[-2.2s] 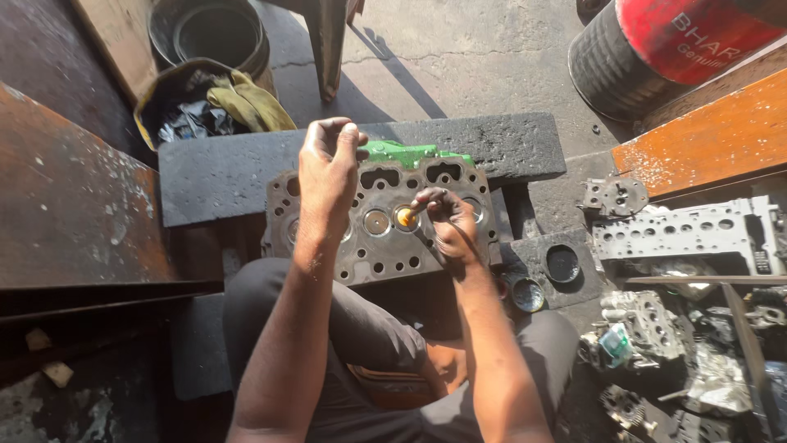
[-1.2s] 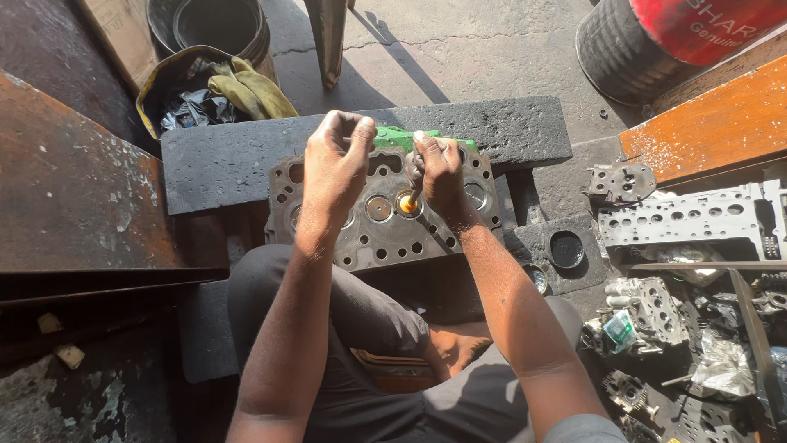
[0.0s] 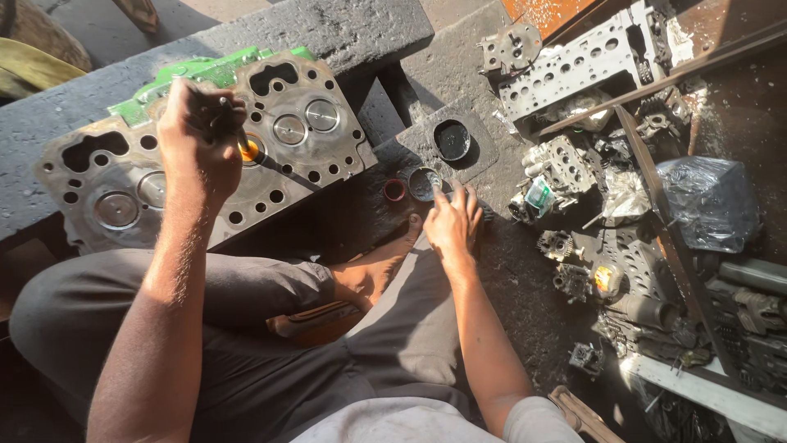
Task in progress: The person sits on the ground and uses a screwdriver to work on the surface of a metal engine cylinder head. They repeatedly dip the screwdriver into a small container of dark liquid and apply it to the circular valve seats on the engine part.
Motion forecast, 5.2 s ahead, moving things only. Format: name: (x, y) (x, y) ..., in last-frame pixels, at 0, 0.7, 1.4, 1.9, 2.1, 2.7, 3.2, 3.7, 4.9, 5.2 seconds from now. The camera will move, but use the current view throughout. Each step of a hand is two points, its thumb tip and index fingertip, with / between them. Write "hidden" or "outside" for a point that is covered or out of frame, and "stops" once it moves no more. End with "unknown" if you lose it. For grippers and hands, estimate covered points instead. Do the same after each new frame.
valve lapping stick with orange suction cup: (236, 130) (235, 131) (237, 134) (237, 131) (241, 131) (248, 132) (257, 126) (251, 127) (255, 129) (258, 131)
left hand: (231, 114)/(218, 109) (253, 112)/(208, 103) (250, 110)/(211, 99) (239, 102)/(223, 100) (237, 108)/(240, 103) (256, 108)/(243, 104) (277, 113)/(244, 110) (247, 102)/(251, 89) (249, 104)/(255, 90) (268, 113)/(258, 104)
right hand: (437, 210)/(437, 187) (429, 218)/(428, 198) (431, 219)/(427, 199) (431, 217)/(429, 199) (431, 217)/(430, 197) (380, 213)/(372, 169) (309, 188)/(286, 144) (313, 181)/(287, 139) (302, 181)/(290, 124) (292, 206)/(285, 144)

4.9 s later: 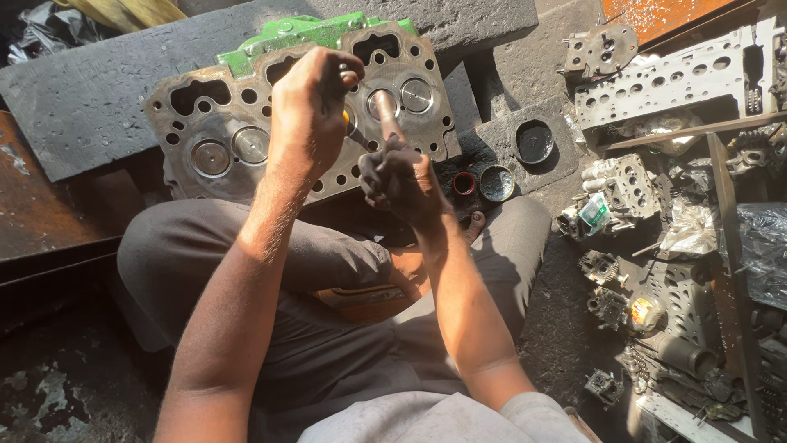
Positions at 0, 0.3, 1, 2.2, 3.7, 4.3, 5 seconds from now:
valve lapping stick with orange suction cup: (346, 98) (348, 101) (350, 95) (358, 96) (359, 61) (342, 78) (363, 82)
left hand: (345, 72)/(355, 59) (360, 84)/(355, 73) (358, 77)/(366, 59) (368, 83)/(355, 71) (334, 35)/outside outside (382, 81)/(335, 19)
right hand: (376, 158)/(372, 97) (360, 180)/(360, 116) (374, 165)/(363, 110) (426, 170)/(393, 106) (349, 17)/outside (365, 62)/(366, 22) (349, 35)/outside

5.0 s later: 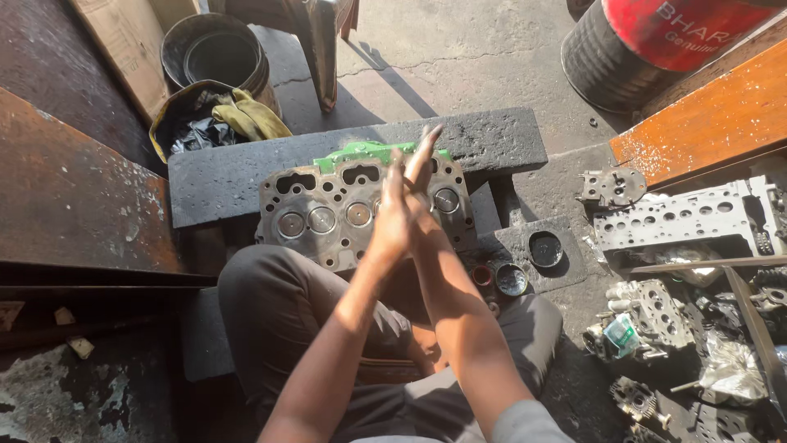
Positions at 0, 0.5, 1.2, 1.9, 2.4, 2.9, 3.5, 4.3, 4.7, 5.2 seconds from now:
valve lapping stick with orange suction cup: (407, 187) (391, 185) (400, 189) (395, 197) (415, 194) (403, 203) (400, 197) (399, 201) (413, 202) (420, 198)
left hand: (421, 188)/(394, 145) (356, 138)/(406, 118) (410, 196)/(389, 153) (317, 111)/(316, 107) (325, 111)/(325, 106) (331, 117)/(332, 114) (329, 118)/(329, 114) (334, 123)/(334, 118) stops
right hand: (402, 155)/(429, 127) (406, 161)/(438, 125) (404, 144)/(421, 127) (410, 196)/(404, 177) (425, 187)/(420, 175) (408, 201)/(414, 195) (412, 188)/(404, 185) (416, 201)/(409, 186) (418, 199)/(417, 187) (425, 185)/(418, 186)

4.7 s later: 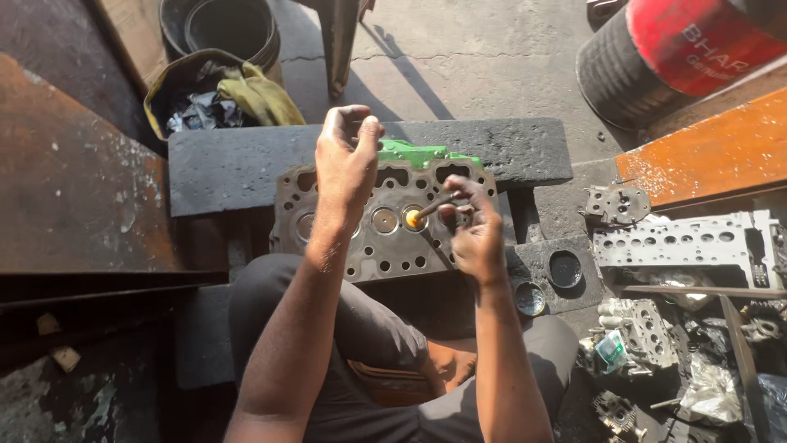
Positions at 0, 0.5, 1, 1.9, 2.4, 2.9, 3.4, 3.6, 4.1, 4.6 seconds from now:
valve lapping stick with orange suction cup: (433, 208) (446, 207) (427, 209) (433, 211) (429, 206) (432, 204) (426, 206) (425, 207) (433, 206) (420, 196)
left hand: (370, 120)/(366, 113) (371, 117)/(368, 112) (367, 117)/(365, 110) (378, 115)/(375, 108) (374, 117)/(369, 110) (367, 109)/(363, 104) (378, 114)/(370, 108) (401, 124)/(390, 117) (455, 204)/(460, 192) (446, 189)/(421, 182)
right hand: (439, 206)/(439, 193) (454, 194)/(445, 194) (452, 197)/(452, 195) (474, 158)/(469, 196) (441, 192)/(441, 177) (469, 181)/(459, 176) (441, 196)/(434, 190) (434, 202)/(438, 187) (433, 245)/(438, 249) (416, 309)/(414, 307)

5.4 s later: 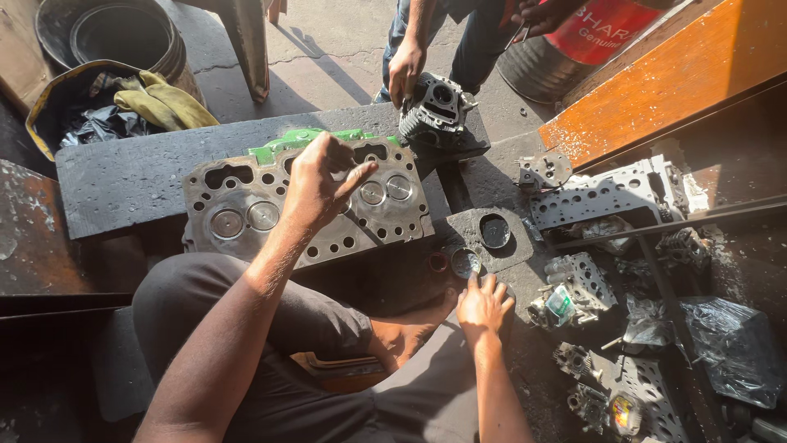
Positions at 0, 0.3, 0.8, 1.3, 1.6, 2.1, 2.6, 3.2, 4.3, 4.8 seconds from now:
valve lapping stick with orange suction cup: (339, 185) (342, 188) (340, 188) (337, 187) (340, 188) (342, 186) (349, 182) (353, 179) stops
left hand: (376, 169)/(346, 159) (361, 166)/(355, 154) (363, 175)/(349, 167) (357, 172)/(339, 169) (357, 170)/(343, 167) (360, 176)/(340, 169) (370, 171)/(362, 161) (369, 170)/(368, 160) (366, 167)/(358, 161) (378, 173)/(368, 162)
right hand: (466, 292)/(475, 273) (460, 294)/(468, 277) (462, 293)/(466, 277) (460, 294)/(466, 278) (460, 293)/(467, 277) (421, 257)/(416, 232) (357, 235)/(357, 195) (392, 224)/(375, 194) (391, 227)/(367, 193) (361, 240)/(347, 215)

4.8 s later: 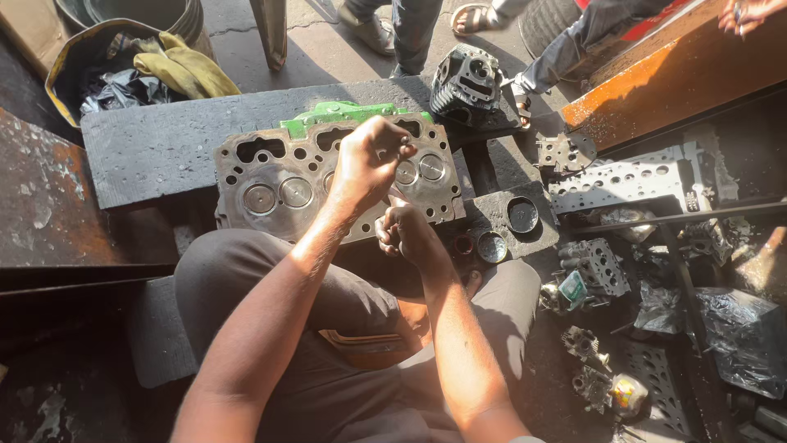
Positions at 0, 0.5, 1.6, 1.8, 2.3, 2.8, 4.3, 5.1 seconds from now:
valve lapping stick with orange suction cup: (389, 155) (387, 157) (379, 158) (381, 160) (383, 161) (383, 164) (369, 160) (375, 164)
left hand: (408, 151)/(399, 139) (412, 150)/(385, 140) (396, 149)/(406, 136) (390, 145)/(411, 132) (402, 145)/(403, 137) (394, 151)/(382, 143) (402, 147)/(374, 124) (345, 83)/(329, 92)
right hand: (386, 219)/(371, 192) (412, 215)/(390, 192) (406, 214)/(404, 186) (402, 205)/(395, 169) (384, 214)/(377, 196) (390, 210)/(386, 177) (372, 280)/(380, 280) (388, 156)/(374, 139)

